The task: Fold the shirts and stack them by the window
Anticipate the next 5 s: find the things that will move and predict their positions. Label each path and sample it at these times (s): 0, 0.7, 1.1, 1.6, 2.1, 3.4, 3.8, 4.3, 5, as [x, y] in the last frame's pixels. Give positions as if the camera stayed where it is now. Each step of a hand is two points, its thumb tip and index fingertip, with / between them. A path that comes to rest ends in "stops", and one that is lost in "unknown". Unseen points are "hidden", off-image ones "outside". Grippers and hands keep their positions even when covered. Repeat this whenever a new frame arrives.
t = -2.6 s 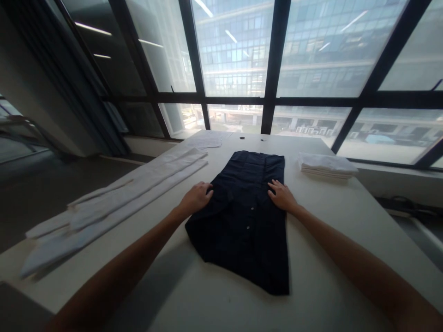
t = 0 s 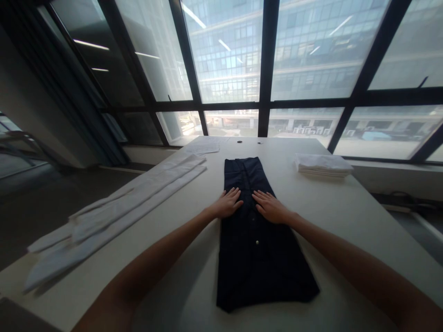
dark navy button-up shirt: [252, 208] [252, 211] [253, 212] [261, 213] [285, 207] [273, 203] [274, 202] [276, 203] [272, 202]
left hand: [243, 203]/[242, 192] [242, 191]/[238, 182] [242, 197]/[246, 187] [252, 206]/[256, 196] [286, 208]/[284, 193] [267, 195]/[268, 187] [266, 195]/[265, 186] [225, 184]/[224, 179] [261, 205]/[265, 197]
right hand: [256, 206]/[251, 196] [257, 208]/[250, 198] [257, 209]/[249, 198] [267, 203]/[258, 195] [286, 217]/[281, 196] [269, 195]/[268, 186] [286, 194]/[289, 186] [288, 195]/[290, 187] [335, 184]/[336, 186]

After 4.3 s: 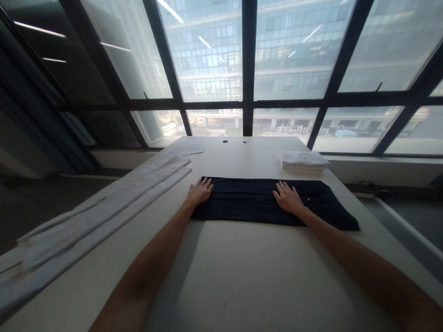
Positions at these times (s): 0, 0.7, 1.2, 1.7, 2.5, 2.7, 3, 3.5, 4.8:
dark navy button-up shirt: [263, 200] [260, 199] [260, 199] [260, 198] [246, 198] [243, 197] [241, 198] stops
left hand: [211, 185]/[210, 180] [249, 204]/[253, 195] unknown
right hand: [274, 191]/[275, 184] [314, 178]/[315, 180] [325, 192]/[333, 191] [317, 177]/[314, 174] [295, 177]/[290, 173] [287, 179]/[284, 173] [286, 180]/[283, 174] [284, 180]/[283, 173] [283, 184]/[280, 175]

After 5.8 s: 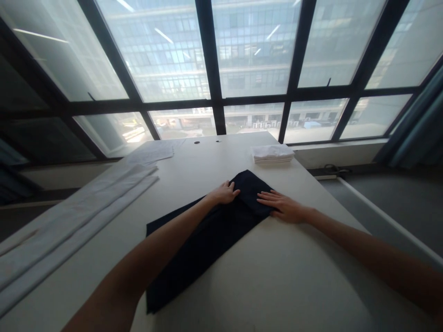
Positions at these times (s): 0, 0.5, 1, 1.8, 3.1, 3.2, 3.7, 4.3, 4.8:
dark navy button-up shirt: [216, 223] [218, 221] [218, 221] [215, 221] [214, 213] [218, 212] [228, 212] stops
left hand: [238, 190]/[238, 187] [253, 179]/[252, 172] [257, 182]/[257, 174] [230, 197]/[228, 185] [165, 195]/[164, 191] [175, 192]/[177, 184] [207, 220]/[214, 208] [205, 198]/[209, 190] [208, 218]/[206, 203]
right hand: [269, 212]/[256, 202] [259, 208]/[256, 195] [247, 219]/[237, 208] [258, 205]/[258, 193] [229, 214]/[225, 206] [229, 215]/[225, 207] [230, 215]/[225, 207] [230, 214]/[224, 207] [232, 210]/[221, 202]

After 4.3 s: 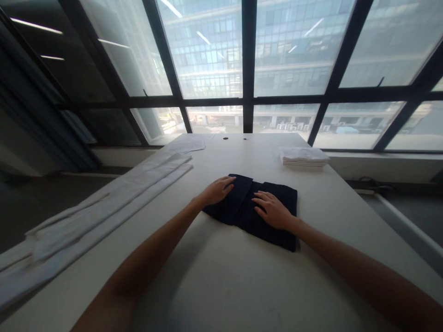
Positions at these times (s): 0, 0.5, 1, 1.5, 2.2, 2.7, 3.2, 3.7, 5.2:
dark navy button-up shirt: [252, 207] [251, 205] [251, 206] [250, 205] [252, 204] [258, 198] [239, 203] [234, 205] [234, 204]
left hand: [234, 189]/[237, 182] [234, 207]/[233, 194] [244, 189]/[241, 181] [246, 197]/[245, 188] [250, 198]/[247, 187] [262, 206]/[257, 191] [222, 180]/[231, 180] [223, 190]/[228, 188] [245, 185]/[250, 180]
right hand: [256, 208]/[250, 201] [259, 204]/[248, 195] [258, 197]/[254, 186] [253, 202]/[250, 192] [280, 195]/[283, 193] [281, 180]/[284, 178] [236, 180]/[237, 171] [243, 190]/[237, 185] [221, 234]/[216, 214]

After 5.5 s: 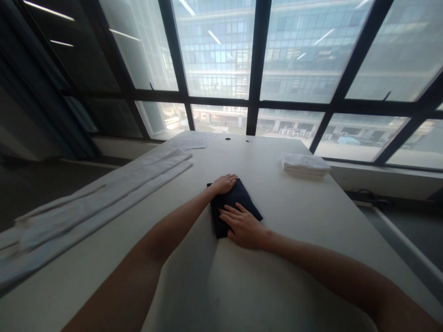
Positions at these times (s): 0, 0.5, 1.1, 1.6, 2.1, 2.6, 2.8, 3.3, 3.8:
dark navy button-up shirt: [232, 205] [232, 202] [235, 203] [237, 199] [242, 197] [244, 195] [243, 194] [241, 191] [250, 191]
left hand: [235, 181]/[238, 177] [237, 199]/[245, 189] [223, 185]/[223, 179] [216, 198]/[214, 187] [212, 194]/[216, 187] [227, 208]/[235, 205] [226, 203]/[232, 198] [229, 205]/[235, 199] [231, 209]/[240, 202]
right hand: [227, 231]/[217, 217] [234, 188]/[233, 179] [255, 203]/[265, 193] [256, 204]/[262, 196] unknown

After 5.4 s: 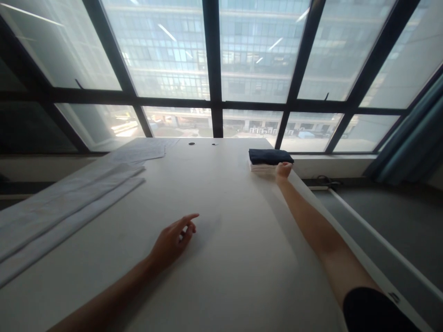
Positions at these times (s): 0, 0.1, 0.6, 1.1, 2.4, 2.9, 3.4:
left hand: [192, 227]/[198, 217] [193, 228]/[199, 218] [194, 230]/[202, 223] [199, 233]/[208, 220] [196, 235]/[204, 224] [167, 215]/[174, 211] [63, 235]/[49, 227]

